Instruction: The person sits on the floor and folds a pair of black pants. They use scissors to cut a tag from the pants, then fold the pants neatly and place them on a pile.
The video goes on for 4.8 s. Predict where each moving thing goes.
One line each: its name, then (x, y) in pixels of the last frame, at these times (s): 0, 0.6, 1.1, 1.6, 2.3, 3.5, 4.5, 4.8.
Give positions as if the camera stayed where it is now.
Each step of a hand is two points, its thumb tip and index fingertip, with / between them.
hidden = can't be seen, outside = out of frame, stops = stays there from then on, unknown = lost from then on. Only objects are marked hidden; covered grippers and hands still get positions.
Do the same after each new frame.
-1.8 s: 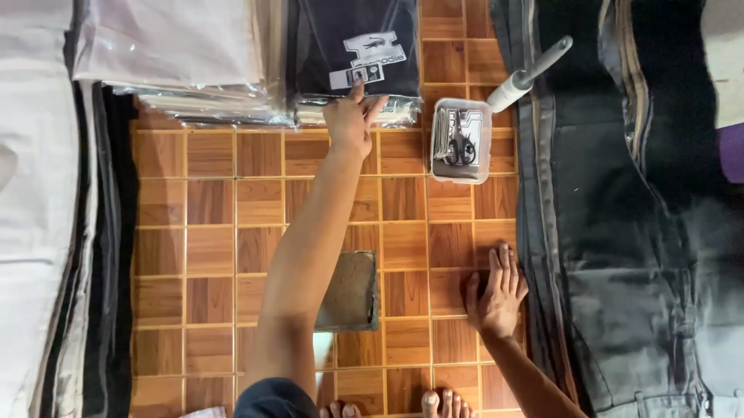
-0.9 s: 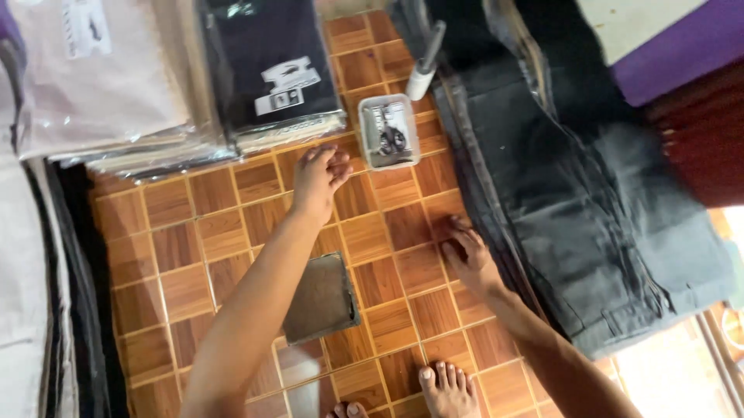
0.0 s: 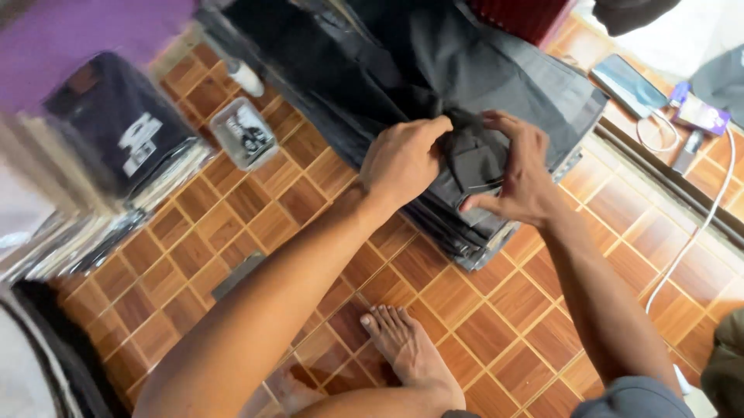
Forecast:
black pants with brown leather patch: (471, 128) (478, 56) (415, 196) (385, 275) (393, 298) (395, 325) (397, 318) (393, 316)
left hand: (436, 149)/(447, 132) (291, 49)/(281, 81) (126, 243)/(159, 245) (208, 305)/(234, 294) (206, 307)/(230, 302) (229, 319)/(237, 334) (227, 298)/(242, 309) (227, 296)/(243, 291)

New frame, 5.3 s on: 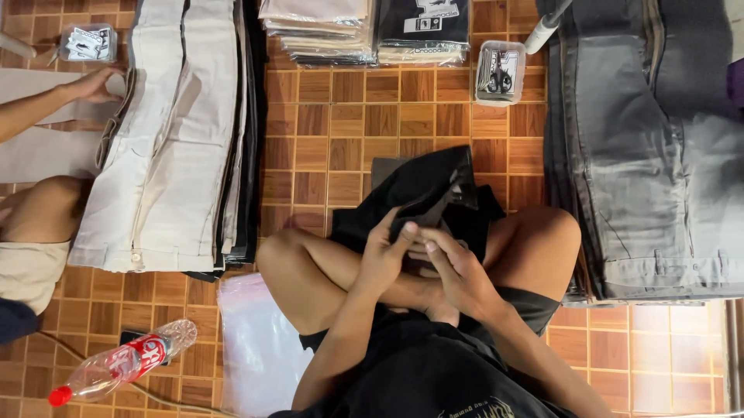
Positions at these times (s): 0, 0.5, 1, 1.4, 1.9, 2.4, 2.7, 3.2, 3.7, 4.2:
black pants with brown leather patch: (421, 203) (406, 234) (402, 299) (433, 248) (430, 234) (446, 225) (449, 230) (452, 220) (459, 227) (456, 228)
left hand: (413, 226)/(422, 213) (341, 267)/(361, 292) (211, 193)/(253, 181) (369, 219)/(366, 207) (336, 218)/(348, 215) (325, 199)/(328, 227) (339, 218)/(349, 212) (355, 190)/(343, 201) (351, 187)/(358, 205) (347, 189)/(358, 210)
right hand: (425, 244)/(405, 237) (481, 215)/(500, 156) (621, 366)/(610, 343) (525, 219)/(508, 217) (559, 210)/(560, 199) (588, 218)/(591, 193) (560, 214)/(575, 202) (585, 204)/(592, 201) (640, 183)/(625, 233) (612, 178)/(601, 202)

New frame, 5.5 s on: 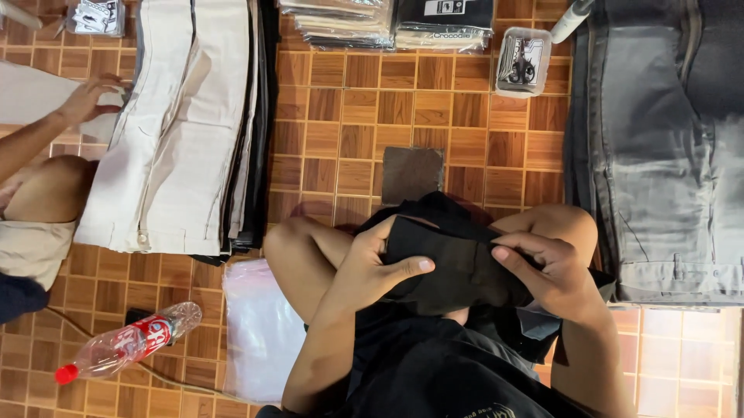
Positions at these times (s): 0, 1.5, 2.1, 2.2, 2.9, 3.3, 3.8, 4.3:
black pants with brown leather patch: (453, 261) (463, 242) (458, 228) (454, 229) (451, 235) (447, 233) (447, 250) (450, 251)
left hand: (428, 265)/(429, 234) (459, 263)/(444, 199) (416, 200)/(422, 214) (411, 199)/(413, 221) (393, 198)/(406, 214) (484, 301)/(488, 298) (439, 257)/(441, 252) (467, 260)/(472, 236)
right hand: (505, 250)/(491, 261) (525, 208)/(511, 250) (513, 207)/(514, 219) (519, 206)/(514, 222) (540, 202)/(531, 221) (567, 190)/(537, 188) (464, 281)/(483, 258) (447, 316)/(435, 306)

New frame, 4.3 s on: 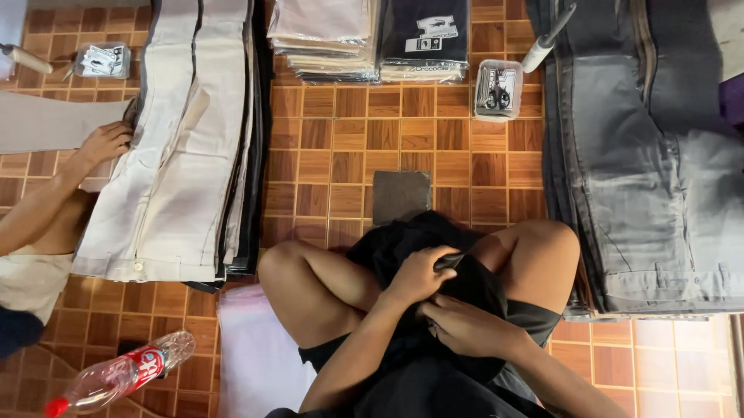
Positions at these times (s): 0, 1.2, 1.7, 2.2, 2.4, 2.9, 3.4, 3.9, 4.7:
black pants with brown leather patch: (436, 267) (412, 282) (419, 290) (417, 279) (416, 274) (422, 272) (415, 271) (418, 247) (411, 222)
left hand: (452, 275)/(456, 253) (396, 298)/(401, 304) (378, 270)/(377, 281) (437, 274)/(413, 298) (410, 245)/(401, 279) (427, 282)/(421, 275) (426, 280)/(421, 279) (423, 262)/(420, 259) (415, 249)/(415, 246)
right hand: (436, 330)/(424, 321) (487, 281)/(470, 273) (511, 274)/(495, 264) (458, 261)/(448, 250) (464, 272)/(455, 240) (483, 248)/(472, 246) (426, 266)/(429, 273) (487, 151)/(484, 154) (491, 104)/(504, 109)

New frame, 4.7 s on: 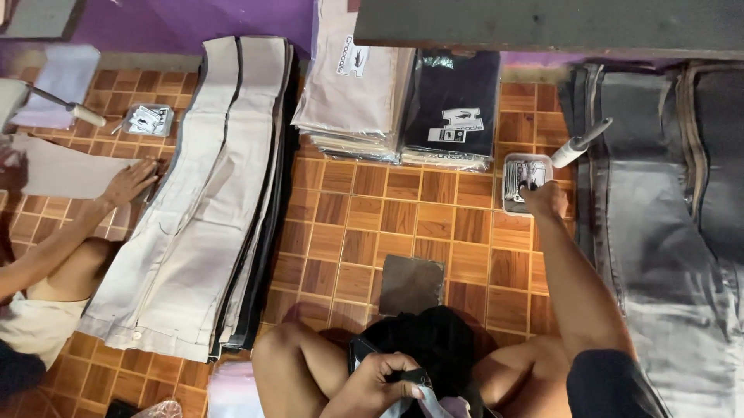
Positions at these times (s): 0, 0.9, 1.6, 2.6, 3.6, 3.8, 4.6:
black pants with brown leather patch: (418, 354) outside outside outside outside outside outside
black-handled scissors: (527, 183) outside outside outside outside outside outside
left hand: (420, 392)/(421, 386) outside outside outside outside outside outside
right hand: (524, 191)/(538, 198) outside outside outside outside outside outside

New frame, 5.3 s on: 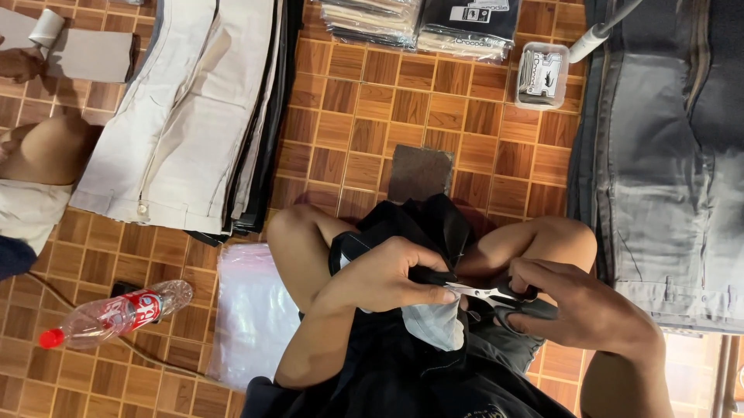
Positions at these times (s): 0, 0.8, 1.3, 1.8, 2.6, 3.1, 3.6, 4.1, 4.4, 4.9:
black pants with brown leather patch: (413, 265) (409, 264) (408, 264) (415, 258) (418, 252) (421, 252) (426, 242) (433, 214) (437, 222) (458, 246)
black-handled scissors: (491, 295) (479, 295) (487, 293) (481, 279) (506, 222) (529, 198) (516, 182) (538, 74) (554, 68) (554, 68)
left hand: (448, 299)/(446, 293) (445, 300)/(447, 289) (449, 300)/(446, 286) (448, 282)/(445, 274) (446, 261)/(449, 258) (445, 249)/(448, 241) (431, 220)/(428, 217) (433, 213)/(434, 213) (433, 213)/(443, 201) (453, 247)/(424, 188)
right hand: (520, 327)/(519, 292) (513, 331)/(511, 290) (513, 320)/(510, 286) (508, 310)/(500, 269) (506, 239)/(515, 226) (505, 205)/(497, 205) (495, 190)/(499, 188) (537, 87)/(537, 91) (507, 118)/(488, 124) (490, 207)/(482, 199)

